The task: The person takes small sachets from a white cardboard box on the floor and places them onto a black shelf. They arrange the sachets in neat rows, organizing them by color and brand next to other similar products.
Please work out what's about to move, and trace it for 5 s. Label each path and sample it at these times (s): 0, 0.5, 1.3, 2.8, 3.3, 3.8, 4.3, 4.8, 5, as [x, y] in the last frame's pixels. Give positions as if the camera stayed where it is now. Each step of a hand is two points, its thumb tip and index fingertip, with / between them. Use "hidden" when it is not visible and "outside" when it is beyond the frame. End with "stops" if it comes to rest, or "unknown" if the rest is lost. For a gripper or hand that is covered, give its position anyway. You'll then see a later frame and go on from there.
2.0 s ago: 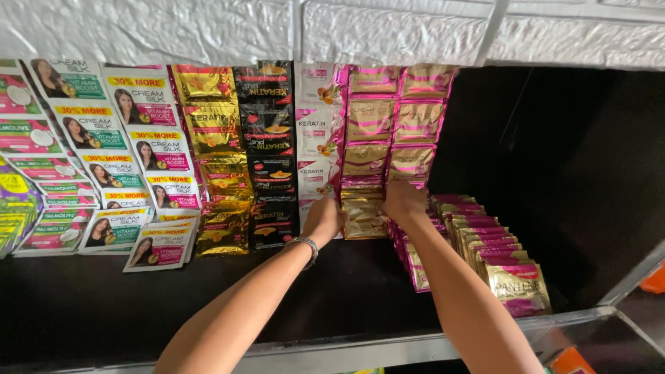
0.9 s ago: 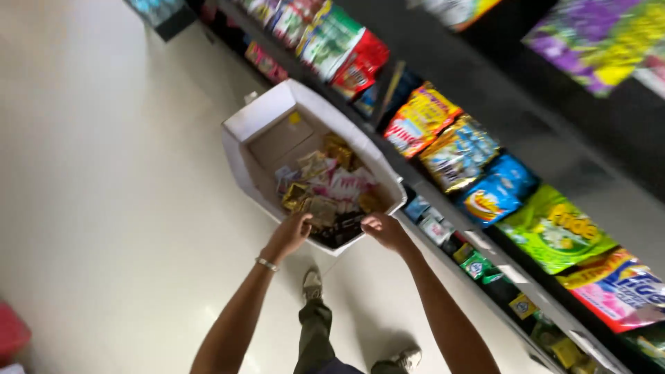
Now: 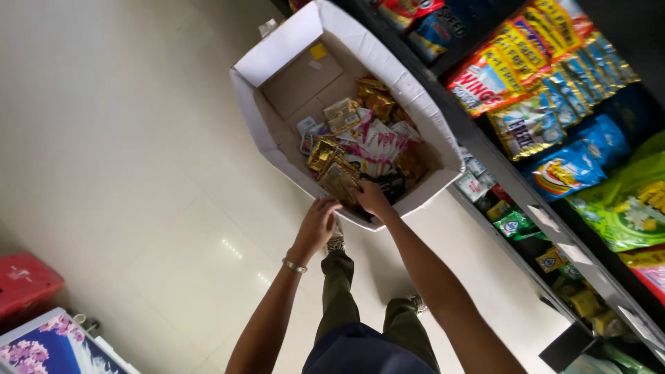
gold Cream Silk sachet: [341, 181] [533, 273] outside outside outside outside stops
left hand: [336, 215]/[340, 205] [564, 310]/[556, 289] outside outside outside outside [358, 221]/[363, 204] [349, 220]/[354, 200] [351, 222]/[357, 200]
right hand: [354, 192]/[354, 185] [588, 329]/[590, 313] outside outside outside outside [420, 206]/[422, 195] [352, 183]/[366, 164] [355, 185]/[371, 164]

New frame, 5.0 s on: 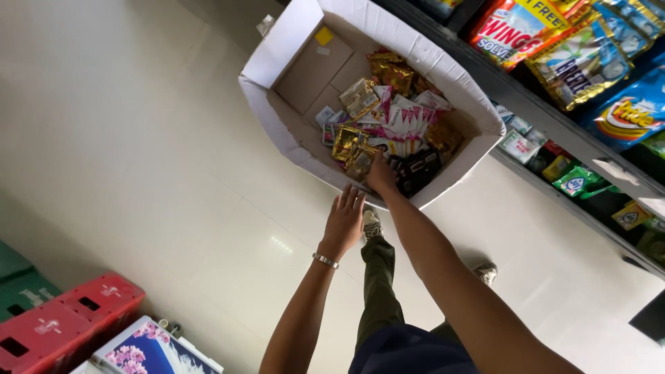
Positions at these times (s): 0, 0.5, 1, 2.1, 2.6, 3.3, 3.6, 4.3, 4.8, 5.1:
gold Cream Silk sachet: [362, 162] [359, 161] [363, 160] [364, 157] [514, 241] outside outside hidden outside outside
left hand: [359, 218]/[361, 194] [363, 217]/[361, 194] [365, 220]/[362, 196] [368, 218]/[363, 192] [509, 257]/[505, 245] outside outside unknown
right hand: [364, 175]/[378, 150] [353, 178]/[349, 167] [351, 183]/[352, 178] [371, 160]/[372, 156] [543, 250]/[541, 231] outside outside unknown

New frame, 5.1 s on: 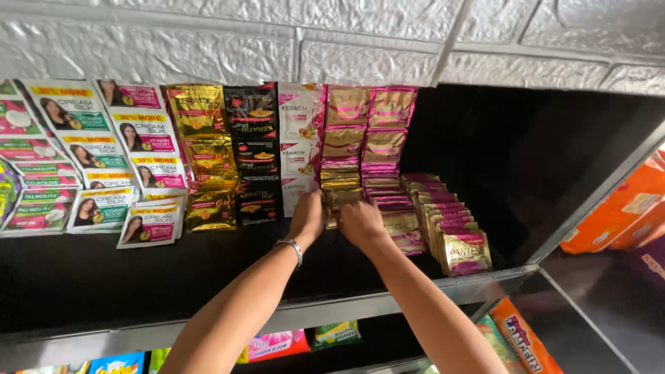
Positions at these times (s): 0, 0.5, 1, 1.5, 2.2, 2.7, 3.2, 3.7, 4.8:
left hand: [322, 204]/[325, 200] [319, 203]/[322, 203] [319, 210]/[322, 206] [322, 214]/[321, 208] [328, 230]/[333, 225] [341, 243]/[370, 207] [320, 256]/[347, 246] [319, 255]/[358, 246] [370, 283]/[353, 297]
right hand: [346, 219]/[349, 217] [339, 226]/[342, 220] [337, 226]/[331, 194] [337, 231]/[330, 197] [335, 247]/[341, 238] [331, 258]/[329, 245] [303, 269]/[296, 255] [298, 262]/[303, 260] [281, 310]/[283, 310]

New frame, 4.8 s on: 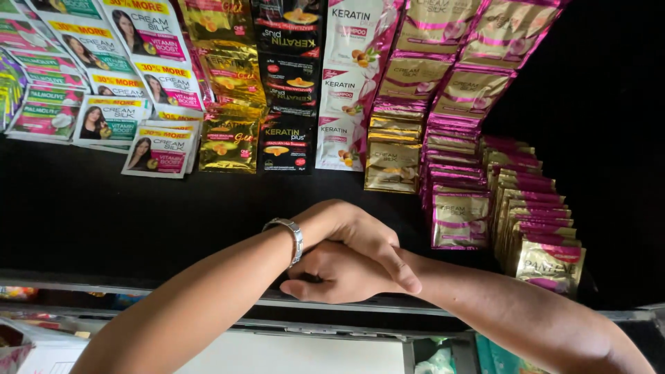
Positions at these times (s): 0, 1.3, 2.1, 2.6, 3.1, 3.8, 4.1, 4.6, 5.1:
left hand: [408, 290]/[381, 284] [412, 282]/[386, 291] [414, 287]/[407, 286] [410, 287]/[406, 289] [407, 294]/[404, 289] [407, 296]/[406, 291] [405, 287]/[399, 276] [369, 296]/[378, 245] outside
right hand: [289, 294]/[292, 288] [288, 294]/[281, 285] [297, 283]/[284, 274] [294, 291]/[279, 284] [288, 298]/[274, 295] [288, 301]/[287, 297] [292, 292]/[300, 288] [330, 248]/[343, 217] [19, 354]/outside

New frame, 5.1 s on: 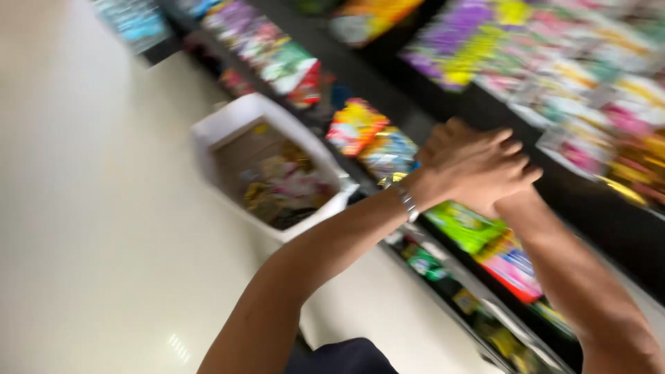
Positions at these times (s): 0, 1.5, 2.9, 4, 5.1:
gold Cream Silk sachet: hidden [268, 200] [413, 231] outside outside
left hand: [489, 210]/[527, 172] [255, 205]/[254, 199] [398, 226]/[393, 222] outside outside
right hand: [399, 201]/[392, 185] [270, 202]/[268, 201] [413, 243]/[425, 226] outside outside

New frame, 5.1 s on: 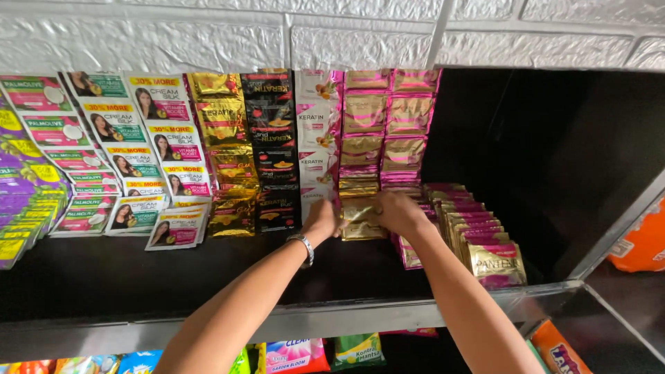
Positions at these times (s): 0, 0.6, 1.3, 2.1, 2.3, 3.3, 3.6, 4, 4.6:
gold Cream Silk sachet: hidden hidden hidden outside outside outside outside outside [376, 320]
left hand: [346, 220]/[334, 220] [343, 225]/[340, 223] [48, 359]/[57, 308] outside outside outside outside outside [343, 329]/[336, 323]
right hand: [373, 216]/[381, 205] [369, 224]/[363, 209] [193, 327]/[199, 316] outside outside outside outside outside [395, 320]/[408, 284]

